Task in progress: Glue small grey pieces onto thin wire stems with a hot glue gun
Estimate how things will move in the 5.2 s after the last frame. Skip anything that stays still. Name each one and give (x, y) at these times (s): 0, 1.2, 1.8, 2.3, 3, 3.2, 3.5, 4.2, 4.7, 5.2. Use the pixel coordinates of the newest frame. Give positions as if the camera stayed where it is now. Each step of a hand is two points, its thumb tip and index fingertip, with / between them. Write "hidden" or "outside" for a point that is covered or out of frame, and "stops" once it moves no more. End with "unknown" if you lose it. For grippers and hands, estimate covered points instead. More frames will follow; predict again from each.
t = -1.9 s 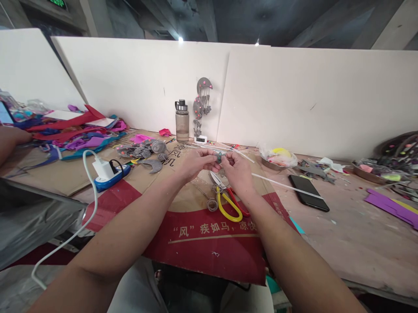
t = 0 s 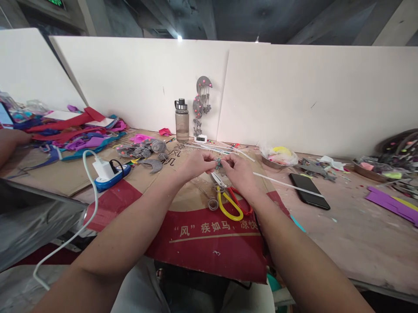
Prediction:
small grey and teal piece: (219, 163) (217, 160) (218, 159) (219, 159) (226, 157) (226, 157) (226, 159) (225, 161) (221, 164) (219, 162)
left hand: (217, 165)/(216, 168) (214, 163)/(213, 165) (216, 160)/(214, 163) (219, 161)/(216, 163) (201, 155)/(200, 157) (199, 157)/(195, 159) (207, 152)/(207, 159) (222, 163)/(225, 164) (216, 167)/(218, 170) (215, 165)/(216, 166)
right hand: (223, 162)/(222, 165) (223, 163)/(222, 165) (221, 160)/(222, 165) (222, 160)/(224, 162) (228, 158)/(232, 164) (228, 159)/(231, 164) (228, 160)/(230, 164) (227, 163)/(228, 166) (222, 167)/(223, 169) (220, 163)/(221, 166)

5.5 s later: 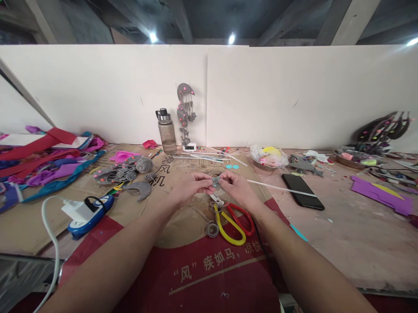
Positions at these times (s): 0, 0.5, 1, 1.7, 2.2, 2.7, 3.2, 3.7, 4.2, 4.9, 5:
small grey and teal piece: (216, 182) (214, 181) (210, 174) (202, 165) (196, 161) (195, 159) (196, 159) (196, 159) (196, 161) (202, 164) (203, 165)
blue hot glue gun: hidden hidden hidden (232, 179) (229, 159) (223, 163) (221, 165) (221, 166) (227, 163) (235, 182) (235, 182)
left hand: (214, 183)/(214, 183) (216, 185)/(215, 187) (210, 177)/(208, 180) (202, 169)/(200, 172) (196, 165)/(195, 168) (195, 164)/(194, 167) (195, 165)/(195, 169) (194, 164)/(194, 169) (195, 165)/(194, 167) (201, 167)/(201, 168) (201, 168)/(201, 168)
right hand: (218, 180)/(220, 184) (217, 183)/(217, 185) (218, 180)/(216, 177) (235, 187)/(237, 188) (226, 173)/(228, 168) (223, 175)/(223, 161) (222, 177)/(222, 164) (222, 178)/(221, 167) (225, 175)/(225, 171) (203, 180)/(214, 169) (201, 181)/(210, 170)

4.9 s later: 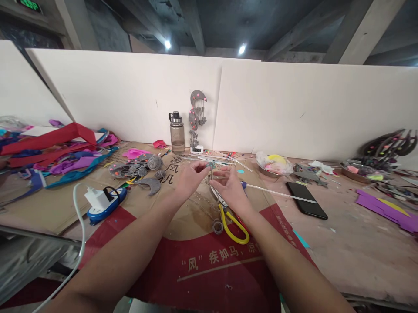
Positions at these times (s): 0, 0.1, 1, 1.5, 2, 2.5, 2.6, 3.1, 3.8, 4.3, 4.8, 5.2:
small grey and teal piece: (212, 165) (212, 166) (217, 173) (219, 174) (219, 175) (216, 174) (215, 175) (214, 172) (218, 174) (216, 176) (215, 173) (217, 172)
left hand: (211, 168)/(210, 169) (211, 169)/(210, 169) (218, 175)/(217, 177) (220, 178)/(220, 179) (220, 178)/(218, 180) (214, 178)/(214, 180) (214, 176)/(212, 179) (215, 174)/(211, 176) (217, 179)/(218, 177) (216, 181)/(215, 182) (216, 177)/(213, 176) (219, 175)/(214, 176)
right hand: (212, 180)/(222, 171) (210, 181)/(219, 172) (223, 171)/(221, 174) (223, 170)/(224, 178) (223, 169)/(224, 179) (221, 171)/(221, 180) (220, 171)/(220, 179) (218, 175)/(220, 182) (220, 176)/(221, 177) stops

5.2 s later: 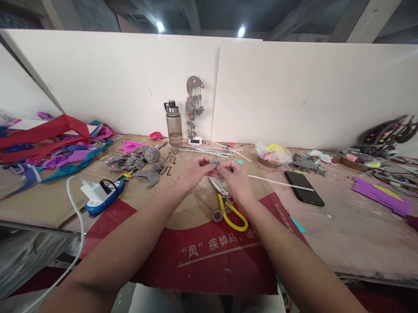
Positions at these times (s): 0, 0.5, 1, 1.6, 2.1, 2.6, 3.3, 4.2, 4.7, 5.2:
small grey and teal piece: (216, 163) (218, 164) (214, 164) (208, 161) (183, 145) (195, 153) (220, 167) (218, 166) (219, 165) (215, 163)
left hand: (218, 165)/(213, 166) (220, 169)/(218, 167) (214, 166)/(211, 169) (207, 163)/(205, 164) (183, 148)/(180, 147) (196, 153)/(193, 155) (219, 168)/(218, 168) (218, 165)/(213, 168) (219, 166)/(215, 167) (217, 165)/(210, 167)
right hand: (217, 166)/(219, 168) (220, 166)/(224, 168) (218, 168)/(220, 170) (218, 168)/(218, 172) (226, 168)/(227, 174) (233, 172)/(228, 165) unknown

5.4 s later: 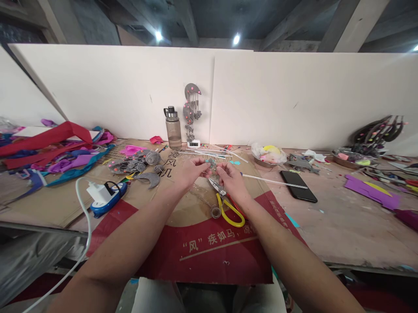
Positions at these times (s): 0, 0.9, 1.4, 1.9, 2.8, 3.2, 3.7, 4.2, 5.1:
small grey and teal piece: (211, 163) (208, 158) (203, 155) (197, 152) stops
blue hot glue gun: hidden (232, 174) (234, 167) (234, 154) (227, 158) stops
left hand: (213, 164)/(208, 167) (208, 160)/(205, 165) (206, 158)/(200, 162) (201, 154)/(195, 158) stops
right hand: (217, 167)/(217, 169) (232, 181)/(235, 182) (232, 175)/(232, 176) (227, 165)/(232, 161) (223, 169)/(227, 157) (223, 170)/(225, 160) stops

